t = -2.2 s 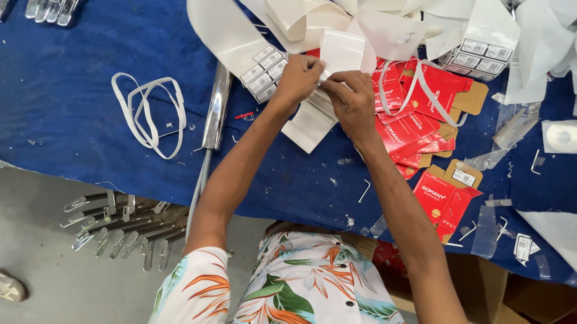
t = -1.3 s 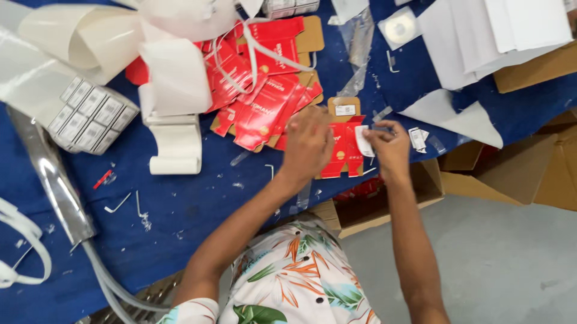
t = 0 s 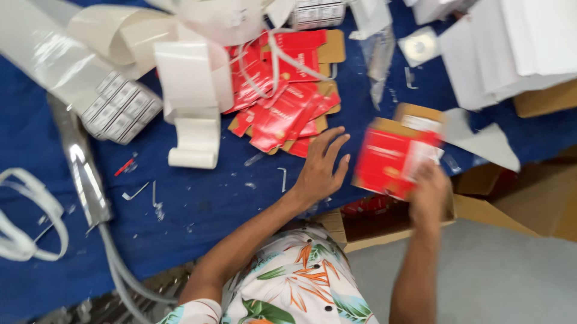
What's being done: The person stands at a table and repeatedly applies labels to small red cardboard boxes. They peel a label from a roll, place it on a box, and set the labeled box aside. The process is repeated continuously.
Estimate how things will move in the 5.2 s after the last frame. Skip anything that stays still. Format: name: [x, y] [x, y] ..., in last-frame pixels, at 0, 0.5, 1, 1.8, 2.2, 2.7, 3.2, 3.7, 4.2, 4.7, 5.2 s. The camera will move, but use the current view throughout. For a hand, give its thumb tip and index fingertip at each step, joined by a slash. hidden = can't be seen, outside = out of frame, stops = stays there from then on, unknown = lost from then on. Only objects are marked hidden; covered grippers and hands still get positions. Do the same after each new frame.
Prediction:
red flat cardboard box: [398, 155] [379, 222] hidden hidden hidden hidden hidden hidden hidden hidden hidden
red flat cardboard box: [285, 115] [285, 115] [285, 115] [285, 115] [285, 115] [285, 115] [276, 115] [328, 163] [342, 169] [349, 162] [349, 161]
wide roll of small QR labels: [121, 110] [121, 110] [123, 98] [102, 124] [108, 118] stops
small QR label: hidden hidden hidden hidden [130, 151] [364, 169] [372, 166] [404, 175] [388, 154] [342, 131] [346, 131]
left hand: [346, 157]/[346, 136] [73, 138]/[42, 142] [62, 84]/[67, 86] [49, 109]/[56, 100] [29, 105]/outside [269, 160]/[259, 137] [251, 153]/[255, 132] [296, 166]/[308, 172] [338, 156]/[346, 133] [342, 150]/[344, 137] [336, 150]/[341, 136]
right hand: [424, 162]/[417, 164] [442, 198]/[439, 187] [240, 108]/[243, 108] [78, 127]/[56, 119] [134, 159]/[128, 152] [363, 171]/[376, 154] [373, 168]/[380, 161] [409, 173]/[417, 168] [394, 152]/[399, 145] [343, 129]/[349, 120] [360, 142]/[364, 114]

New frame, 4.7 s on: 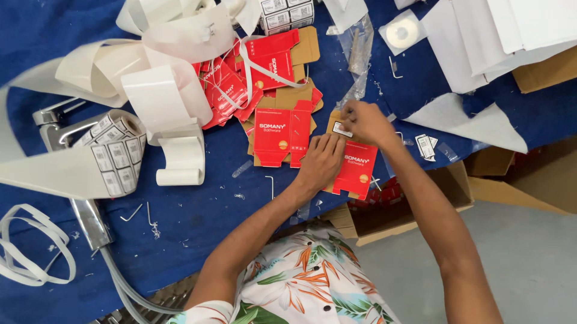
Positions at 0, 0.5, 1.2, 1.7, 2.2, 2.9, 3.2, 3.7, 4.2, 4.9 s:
red flat cardboard box: [352, 160] [352, 158] [360, 146] [360, 146] [360, 146] [360, 146] [360, 146] [360, 146] [360, 146] [346, 157]
narrow roll of white text labels: [180, 171] [180, 171] [180, 171] [185, 175] [179, 162] [209, 207] [206, 210] [201, 216] [226, 207] [194, 215]
long white text label: hidden hidden hidden hidden hidden hidden hidden [132, 135] [114, 177] [329, 158]
left hand: [340, 151]/[340, 137] [334, 151]/[337, 137] [127, 182]/[104, 189] [165, 176]/[144, 165] [175, 182]/[160, 164] [168, 241]/[174, 222] [139, 168]/[115, 154] [117, 134]/[133, 137] [133, 125]/[146, 128] [312, 144]/[318, 128]
right hand: [340, 128]/[346, 117] [361, 138]/[361, 108] [268, 164]/[271, 152] [163, 151]/[171, 133] [167, 158]/[171, 151] [156, 150]/[159, 124] [145, 124]/[149, 112] [128, 150]/[114, 133] [115, 173]/[108, 170] [329, 152]/[339, 148]

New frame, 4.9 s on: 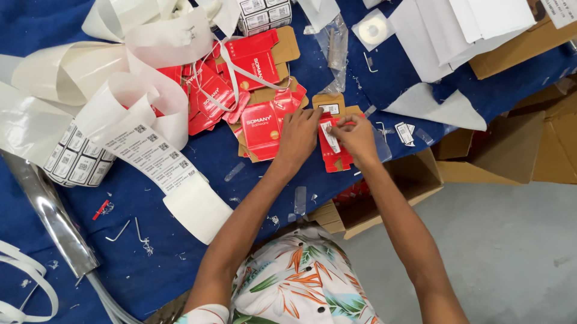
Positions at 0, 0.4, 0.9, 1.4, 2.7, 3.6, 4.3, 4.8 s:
red flat cardboard box: [269, 124] [269, 124] [269, 124] [269, 124] [305, 154] [311, 140] stops
wide roll of small QR labels: [79, 157] [79, 157] [79, 157] [79, 157] [79, 157] [15, 187] [34, 173] [33, 171]
left hand: [315, 123]/[320, 106] [320, 119]/[319, 115] [320, 116]/[317, 115] [327, 116]/[325, 112] [219, 204]/[217, 198] outside outside outside
right hand: [330, 130]/[339, 126] [323, 130]/[345, 123] [331, 160]/[363, 127] [346, 158]/[367, 132] [329, 148]/[333, 136] outside outside [39, 240]/[25, 240]

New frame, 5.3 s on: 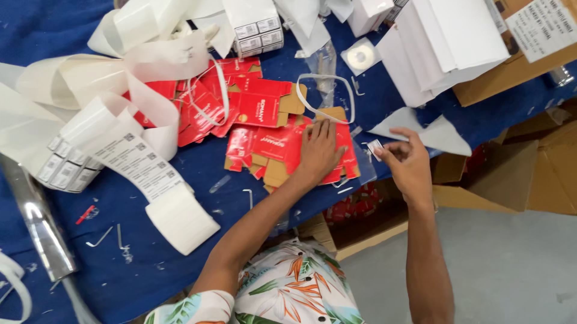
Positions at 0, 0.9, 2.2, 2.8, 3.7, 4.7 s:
red flat cardboard box: [335, 151] [326, 141] [321, 157] [321, 157] [321, 157] [312, 155]
narrow roll of white text labels: [182, 221] [182, 221] [182, 221] [169, 230] stops
small QR label: [375, 148] [328, 117] hidden [322, 131] [322, 131] [315, 131]
long white text label: hidden hidden hidden [92, 157] [315, 149] [326, 157]
left hand: [344, 147]/[332, 121] [336, 152]/[340, 135] [116, 206]/[86, 204] [79, 153]/[99, 161] [170, 134]/[144, 121] [310, 163]/[309, 144]
right hand: [374, 150]/[387, 130] [327, 121]/[328, 106] [295, 138]/[302, 128] [88, 178]/[73, 168] [317, 142]/[331, 122] [319, 185]/[338, 165]

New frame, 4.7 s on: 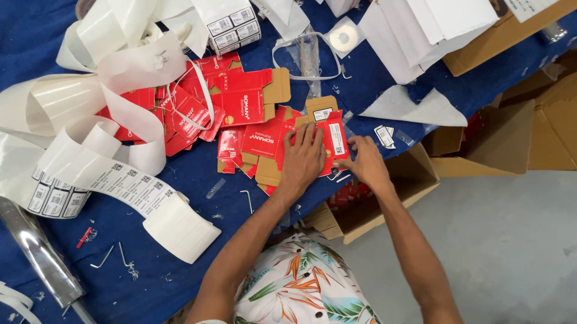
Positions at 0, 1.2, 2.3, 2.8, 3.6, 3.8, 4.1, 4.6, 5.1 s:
red flat cardboard box: [323, 139] [338, 147] [349, 162] [353, 168] [332, 151] [329, 152] [336, 154] [350, 167] [345, 126]
small QR label: [323, 113] [320, 119] [318, 137] [319, 147] [296, 137] [294, 137] [300, 139] [315, 149] [324, 109]
long white text label: [337, 139] [357, 143] [365, 153] [368, 155] [346, 138] [343, 138] [350, 141] [360, 153] [354, 116]
left hand: [322, 147]/[318, 129] [316, 134]/[311, 130] [316, 153]/[310, 140] [317, 163]/[310, 146] [297, 155]/[298, 149] [295, 156]/[294, 148] [302, 157]/[303, 150] [318, 167]/[321, 160] [254, 175]/[255, 172]
right hand: [334, 168]/[350, 144] [362, 163]/[368, 141] [377, 165]/[381, 147] [388, 163]/[392, 146] [445, 148]/[425, 143] [457, 153]/[440, 151] [444, 154]/[428, 152] [382, 159]/[386, 145] [374, 121]/[393, 111]

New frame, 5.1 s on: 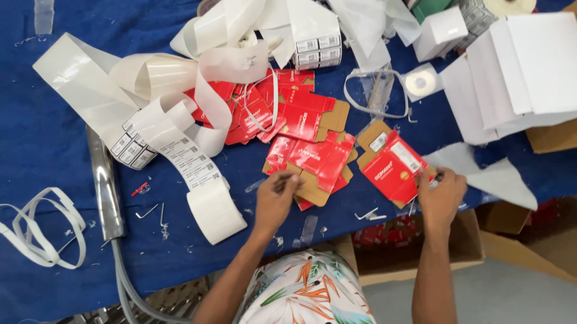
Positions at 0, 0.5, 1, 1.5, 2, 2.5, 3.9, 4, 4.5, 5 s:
red flat cardboard box: [393, 164] [381, 138] [381, 138] [381, 138] [381, 138] [381, 138] [381, 138] [382, 128] [391, 156] [426, 179]
narrow roll of white text labels: [216, 212] [216, 212] [216, 212] [216, 212] [216, 212] [216, 212] [242, 184] [241, 185] [224, 187] [223, 190]
small QR label: [379, 141] [370, 116] [370, 116] [370, 116] [370, 116] [370, 116] [370, 116] [380, 118] [377, 135] [415, 158]
long white text label: [406, 157] [399, 144] [392, 131] [392, 131] [392, 131] [392, 131] [392, 131] [392, 131] [392, 131] [426, 170]
thin white wrapping sheet: [362, 27] [362, 27] outside outside outside [362, 39] [362, 39] [362, 39] [362, 39] hidden
left hand: [294, 177]/[296, 174] [292, 162]/[294, 163] [290, 139]/[292, 139] [294, 135]/[296, 137] [292, 135]/[294, 136] [260, 133]/[263, 132] [178, 121]/[187, 131] [179, 123]/[188, 133] [172, 122]/[180, 127] [176, 130]/[181, 134]
right hand: [423, 169]/[446, 166] [362, 56]/[356, 45] [365, 27]/[371, 15] [375, 19]/[381, 7] [383, 22]/[384, 15] [362, 50]/[364, 32] [332, 122]/[349, 106] [366, 158]/[403, 120] [390, 197]/[426, 174] [443, 217]/[444, 194]

